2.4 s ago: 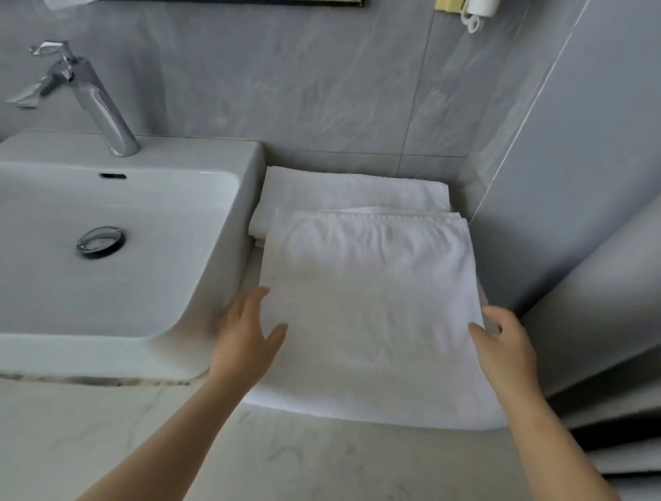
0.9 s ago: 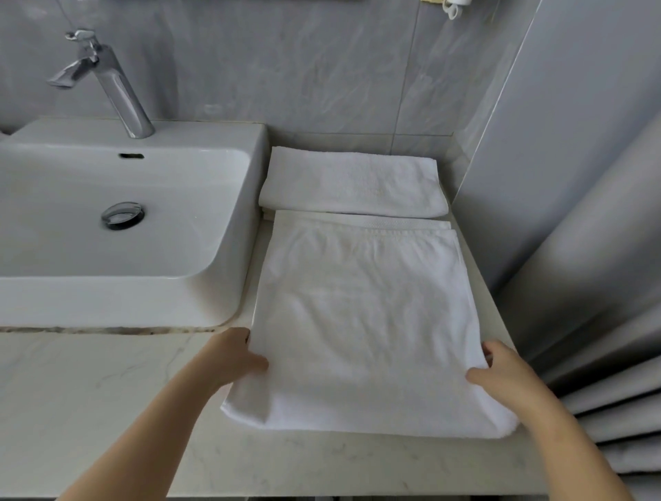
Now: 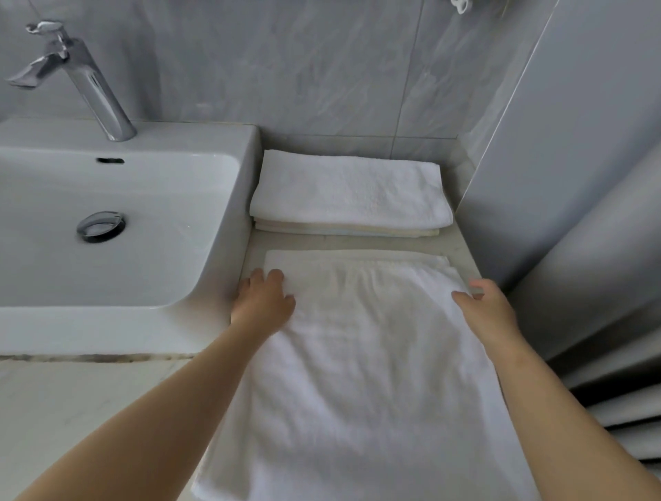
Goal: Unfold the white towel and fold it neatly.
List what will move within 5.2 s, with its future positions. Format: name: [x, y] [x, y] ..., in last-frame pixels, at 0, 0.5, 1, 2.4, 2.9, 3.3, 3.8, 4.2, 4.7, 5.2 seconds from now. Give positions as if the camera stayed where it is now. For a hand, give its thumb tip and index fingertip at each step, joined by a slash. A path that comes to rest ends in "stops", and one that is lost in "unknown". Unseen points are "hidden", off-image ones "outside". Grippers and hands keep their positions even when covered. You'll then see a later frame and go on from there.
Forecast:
white hand towel: [367, 372] [366, 361] [367, 350] [372, 402] outside outside [316, 498] [353, 432] [369, 334] [368, 308]
left hand: [287, 291]/[277, 274] [273, 262]/[269, 245] [268, 230]/[267, 225] [235, 266]/[236, 269] outside/[20, 389] [51, 401]/[50, 398] [182, 343]/[194, 315] [240, 263]/[239, 252] [257, 210]/[267, 213] [269, 220]/[267, 234]
right hand: [455, 291]/[467, 279] [439, 267]/[440, 264] [451, 233]/[452, 236] [498, 286]/[503, 291] outside/[509, 483] [444, 421]/[475, 483] [450, 382]/[464, 362] [484, 295]/[487, 301] [479, 229]/[469, 231] [475, 234]/[471, 245]

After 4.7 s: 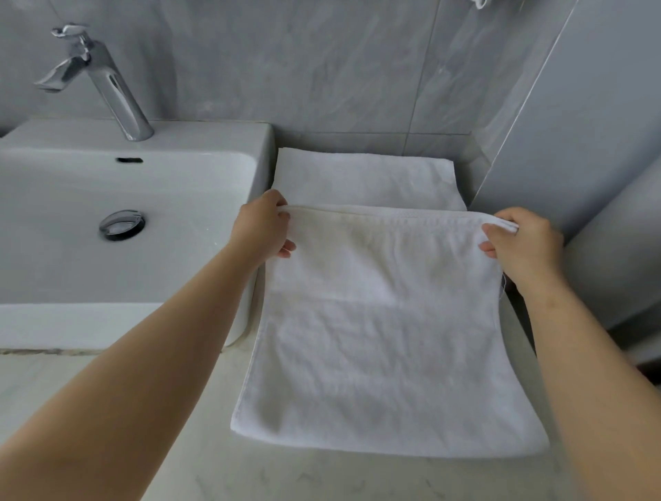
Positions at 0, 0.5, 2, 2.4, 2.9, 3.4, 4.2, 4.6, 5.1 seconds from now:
white hand towel: [387, 331] [386, 305] [383, 339] [385, 342] [387, 345] [387, 345] [388, 358] [400, 337] [401, 195]
left hand: [277, 209]/[286, 212] [288, 219]/[287, 232] [272, 358]/[270, 359] [279, 358]/[283, 349] [369, 310]/[360, 278] [336, 308]/[316, 277] [307, 329]/[256, 314] [298, 303]/[289, 310] [281, 181]/[277, 172]
right hand: [498, 227]/[487, 229] [494, 232]/[490, 242] [507, 370]/[517, 372] [502, 382]/[502, 384] [374, 315]/[382, 281] [435, 310]/[462, 282] [467, 330]/[495, 330] [496, 311]/[494, 312] [510, 193]/[509, 188]

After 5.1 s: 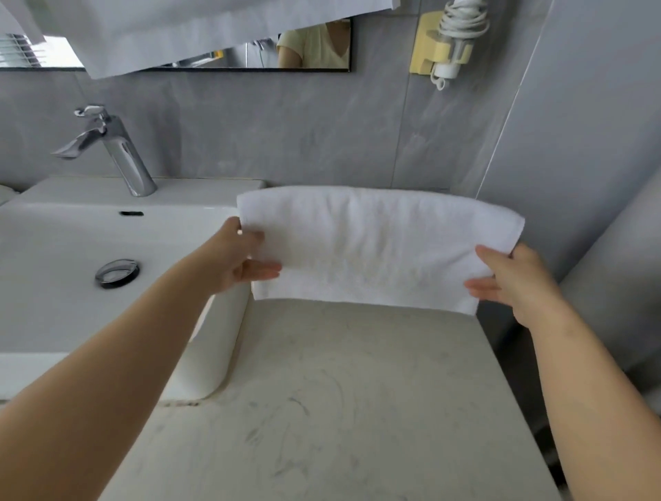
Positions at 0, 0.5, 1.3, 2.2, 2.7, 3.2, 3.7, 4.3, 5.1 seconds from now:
white hand towel: [374, 248] [359, 212] [354, 235] [349, 232] [349, 232] [349, 232] [349, 232] [352, 233] [354, 233]
left hand: [263, 235]/[260, 227] [251, 182]/[257, 176] [274, 226]/[278, 220] [320, 229]/[314, 211] [316, 272]/[316, 248] [329, 288]/[327, 260] [344, 265]/[337, 273] [302, 236]/[284, 251] [270, 224]/[272, 199]
right hand: [476, 247]/[476, 242] [443, 180]/[438, 187] [443, 237]/[433, 227] [368, 232]/[373, 218] [358, 283]/[361, 262] [387, 294]/[390, 278] [425, 261]/[433, 264] [420, 229]/[427, 232] [416, 211]/[420, 205]

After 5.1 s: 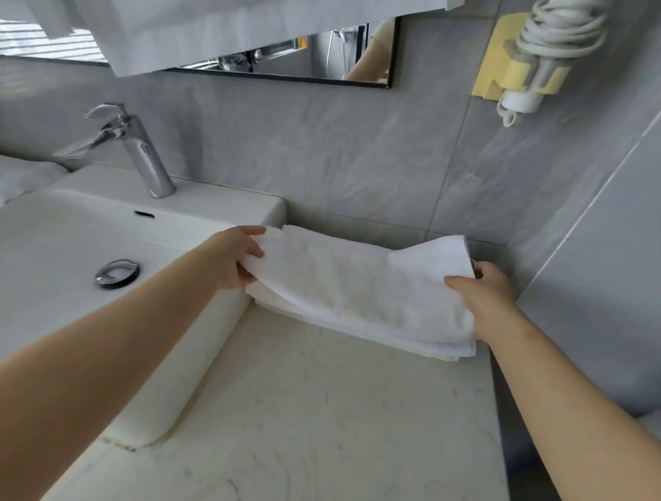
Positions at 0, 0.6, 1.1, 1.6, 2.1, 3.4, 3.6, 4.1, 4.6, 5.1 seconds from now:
white hand towel: [359, 287] [263, 412] outside outside outside outside outside outside outside outside
left hand: [258, 260]/[267, 230] [74, 423]/[84, 394] outside outside outside outside outside outside outside outside
right hand: [446, 276]/[455, 266] [380, 338]/[389, 316] [224, 425]/[233, 392] outside outside outside outside outside outside outside

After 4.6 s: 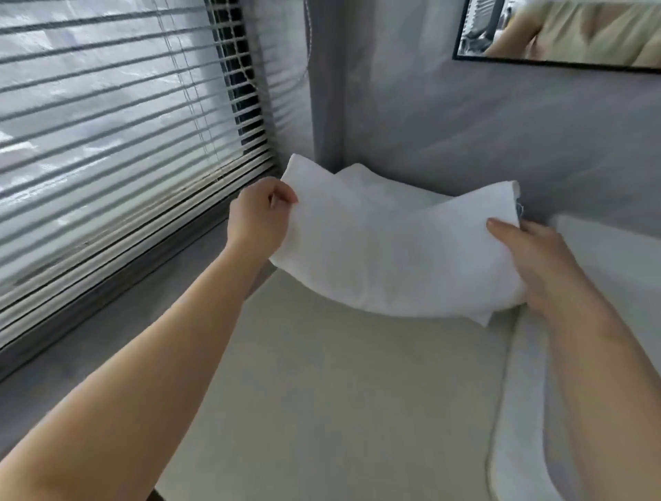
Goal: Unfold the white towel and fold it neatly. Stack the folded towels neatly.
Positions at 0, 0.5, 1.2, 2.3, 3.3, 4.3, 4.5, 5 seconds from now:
white hand towel: [398, 256] [425, 201] [417, 211] [419, 208] [417, 206] [417, 206] [417, 206] hidden
left hand: [270, 202]/[295, 200] [314, 151]/[336, 150] [323, 172]/[331, 164] [329, 180]/[324, 171] [348, 219]/[343, 201] outside outside unknown
right hand: [483, 219]/[479, 230] [522, 182]/[517, 184] [505, 220]/[504, 225] [516, 232]/[514, 244] [480, 254]/[486, 236] outside outside unknown

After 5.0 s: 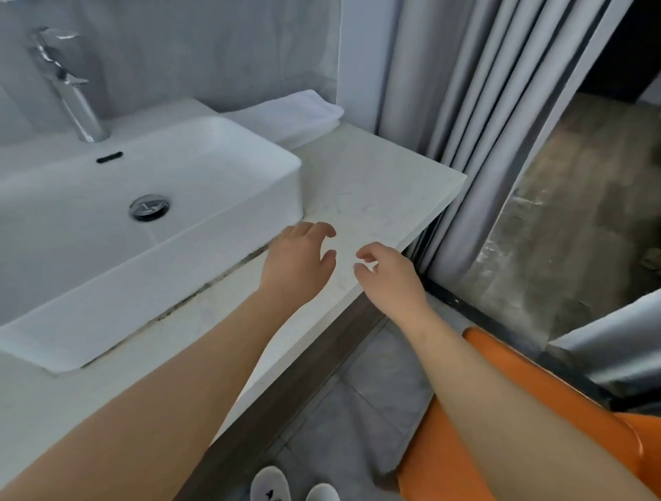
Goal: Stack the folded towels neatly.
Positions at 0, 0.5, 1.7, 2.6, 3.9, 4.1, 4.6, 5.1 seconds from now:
white hand towel: [281, 117] [281, 117] [281, 117] [281, 117] [327, 149] [336, 160] [341, 165] [341, 167]
left hand: [330, 245]/[330, 226] [325, 155]/[325, 138] [316, 132]/[308, 128] [287, 124]/[288, 129] [315, 168]/[306, 170] [316, 181]/[306, 185] [322, 186]/[304, 181] [300, 163]/[278, 160]
right hand: [358, 259]/[354, 248] [346, 155]/[346, 145] [339, 124]/[335, 123] [324, 119]/[324, 116] [377, 135]/[375, 127] [388, 143]/[385, 139] [376, 143]/[376, 146] [374, 144]/[371, 145]

